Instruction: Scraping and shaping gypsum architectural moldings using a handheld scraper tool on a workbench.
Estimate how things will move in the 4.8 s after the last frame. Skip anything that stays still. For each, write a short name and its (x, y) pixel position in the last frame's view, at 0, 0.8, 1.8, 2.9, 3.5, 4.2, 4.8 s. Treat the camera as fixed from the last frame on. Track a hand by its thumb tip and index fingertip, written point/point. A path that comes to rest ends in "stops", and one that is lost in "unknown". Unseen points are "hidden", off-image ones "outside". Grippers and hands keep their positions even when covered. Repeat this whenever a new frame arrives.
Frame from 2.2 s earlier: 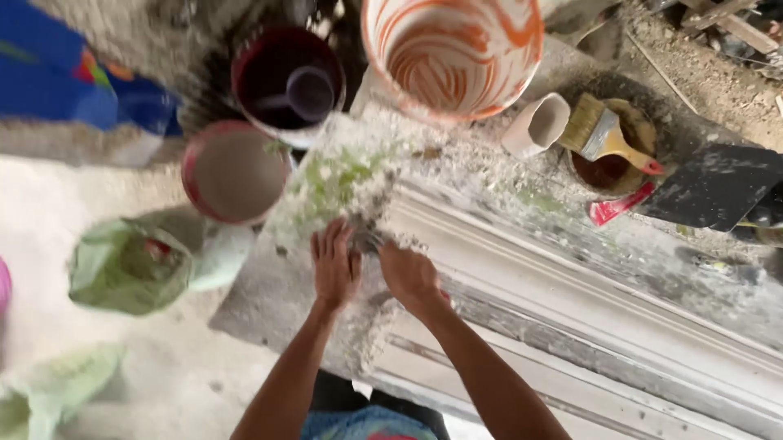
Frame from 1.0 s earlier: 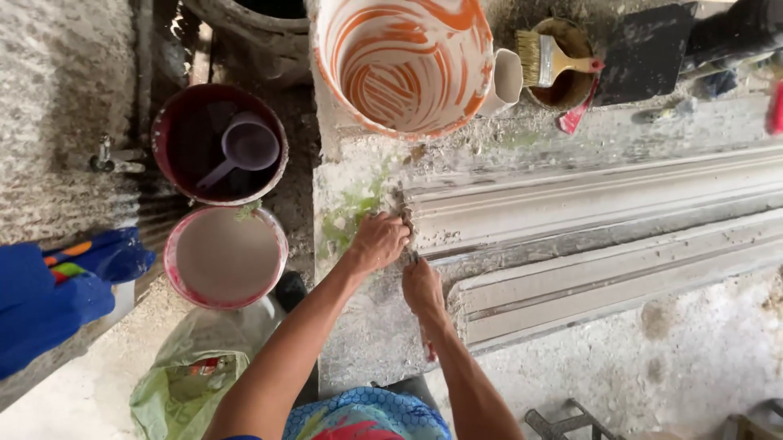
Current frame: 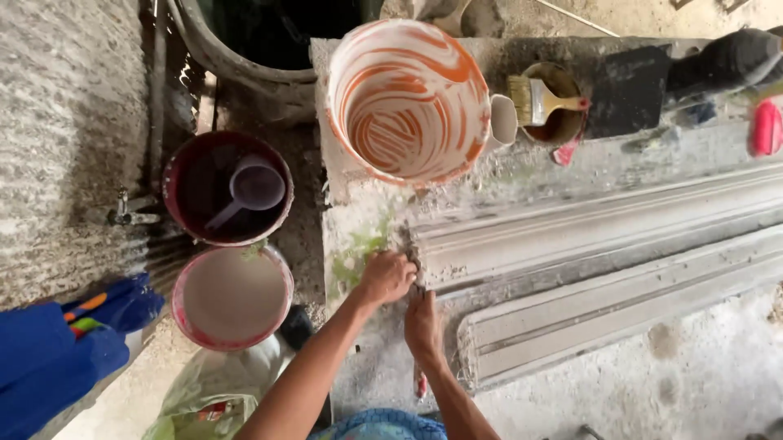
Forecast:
red-tipped hand scraper: (421, 341) (429, 319) (419, 312) (416, 323) (429, 337) (421, 316) (414, 318)
left hand: (413, 275)/(410, 274) (402, 271)/(400, 272) (397, 267)/(400, 265) (426, 249)/(418, 256) (402, 270)/(405, 273) (398, 281)/(401, 276) (404, 263)/(403, 262)
right hand: (418, 292)/(421, 288) (414, 296)/(420, 293) (412, 285)/(415, 289) (414, 284)/(412, 293) (420, 295)/(422, 297) (415, 268)/(419, 276) (408, 271)/(417, 278)

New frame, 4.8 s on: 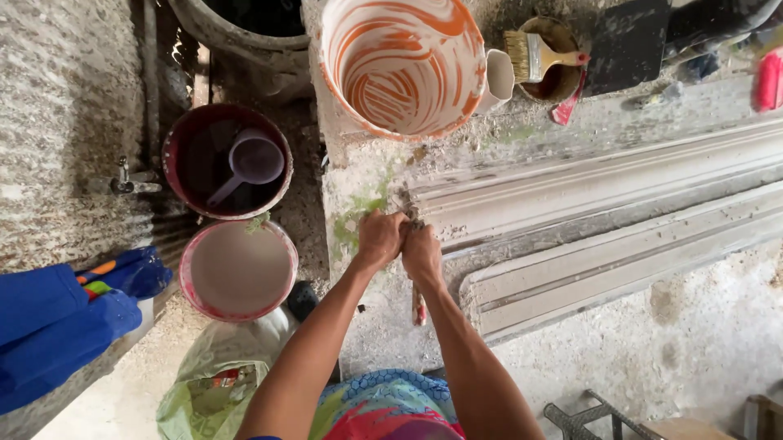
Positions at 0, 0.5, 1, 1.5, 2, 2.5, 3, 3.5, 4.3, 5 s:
red-tipped hand scraper: (417, 277) (417, 271) (422, 258) (426, 280) (440, 259) (435, 253) (432, 261) (473, 282) (406, 253) (390, 257)
left hand: (405, 224)/(404, 223) (401, 227)/(406, 215) (406, 225)/(404, 218) (409, 235)/(407, 240) (425, 248)/(422, 257) (416, 255)/(424, 251) (408, 207)/(408, 209) (412, 240)/(399, 205) (400, 195)/(404, 187) (395, 197)/(400, 193)
right hand: (410, 231)/(419, 238) (415, 229)/(418, 236) (412, 226)/(419, 229) (418, 232)/(420, 242) (425, 216)/(424, 231) (412, 231)/(421, 243) (416, 222)/(416, 228) (459, 232)/(448, 246) (395, 252)/(395, 242) (382, 263)/(384, 246)

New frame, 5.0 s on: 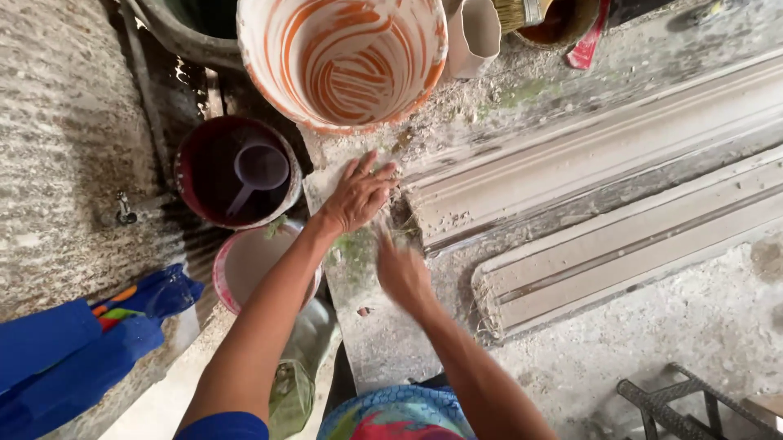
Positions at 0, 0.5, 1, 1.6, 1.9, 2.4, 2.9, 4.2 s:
red-tipped hand scraper: (394, 257) (368, 270) (371, 278) (433, 356) (451, 354) (467, 369) (450, 331) (483, 314)
handful of plaster scraps: (399, 214) (399, 214) (399, 214) (389, 214) (383, 268) (396, 314) hidden hidden
left hand: (386, 195)/(395, 188) (374, 202)/(383, 195) (366, 215)/(368, 183) (406, 210)/(406, 190) (396, 267)/(399, 240) (412, 308)/(417, 275) (411, 261)/(418, 246) (293, 413)/(284, 411)
right hand: (385, 264)/(386, 245) (356, 264)/(358, 241) (355, 274)/(358, 256) (419, 356)/(422, 325) (438, 361)/(444, 332) (451, 364)/(455, 335) (431, 318)/(431, 294) (473, 322)/(465, 298)

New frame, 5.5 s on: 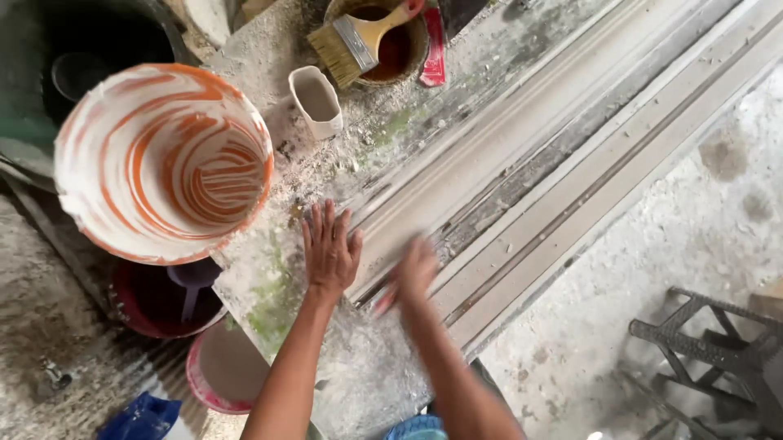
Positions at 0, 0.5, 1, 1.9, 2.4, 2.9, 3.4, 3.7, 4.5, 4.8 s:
red-tipped hand scraper: (401, 279) (404, 271) (493, 191) (444, 225) (543, 141) (651, 40) (551, 119) (641, 38) (654, 11) (631, 52)
left hand: (357, 228)/(345, 203) (357, 229)/(351, 205) (361, 228)/(352, 201) (436, 166)/(424, 140) (451, 157)/(439, 127) (437, 168)/(422, 144) (558, 77)/(550, 48) (563, 68)/(552, 40) (590, 35)/(576, 12) outside
right hand: (427, 228)/(428, 233) (422, 229)/(421, 235) (493, 165)/(479, 181) (474, 174)/(482, 170) (558, 106)/(544, 125) (656, 17)/(647, 27) (572, 87)/(569, 95) (630, 36)/(632, 37) outside (648, 24)/(639, 34)

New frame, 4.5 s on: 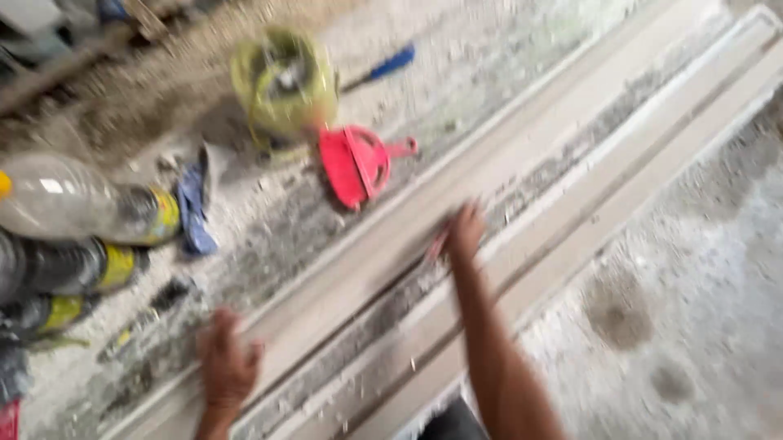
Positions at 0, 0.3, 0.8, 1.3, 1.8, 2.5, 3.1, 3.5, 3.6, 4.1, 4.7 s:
red-tipped hand scraper: (450, 235) (383, 306) (400, 292) (527, 188) (523, 210) (498, 212) (558, 180) (609, 157) (585, 158) (613, 163) (610, 157)
left hand: (253, 334)/(232, 311) (374, 232)/(374, 200) (347, 250)/(340, 221) (323, 284)/(311, 257) (321, 289)/(306, 260) (451, 203)/(437, 177) (466, 203)/(452, 174) (466, 203)/(451, 173) (464, 203)/(450, 172) (462, 208)/(439, 176) (509, 176)/(475, 141)
right hand: (461, 201)/(456, 214) (403, 275)/(410, 274) (421, 255)/(418, 262) (510, 184)/(509, 194) (511, 214)/(519, 199) (513, 181)/(510, 188) (555, 161)/(552, 167) (626, 120)/(610, 136) (602, 130)/(591, 139) (628, 135)/(613, 145) (613, 139)/(602, 147)

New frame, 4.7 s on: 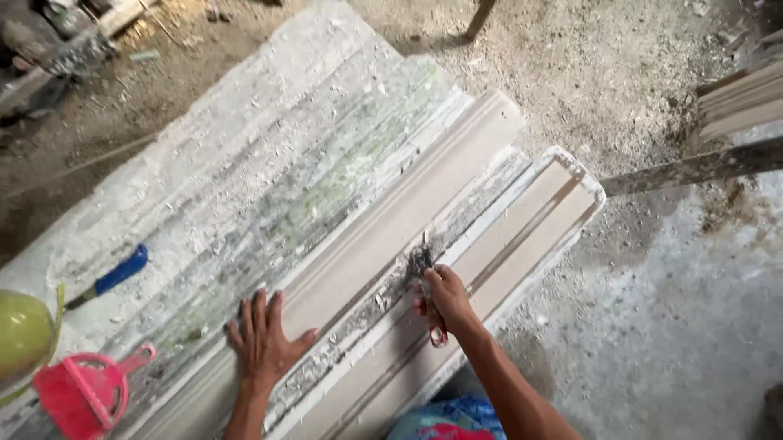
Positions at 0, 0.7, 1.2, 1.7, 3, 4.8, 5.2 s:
red-tipped hand scraper: (429, 295) (377, 301) (390, 301) (418, 267) (383, 303) (409, 279) (379, 271)
right hand: (431, 272)/(425, 276) (387, 270)/(391, 266) (405, 255)/(419, 249) (429, 227)/(440, 222) (407, 281)/(398, 283) (435, 248)/(424, 253) (389, 257)/(394, 254)

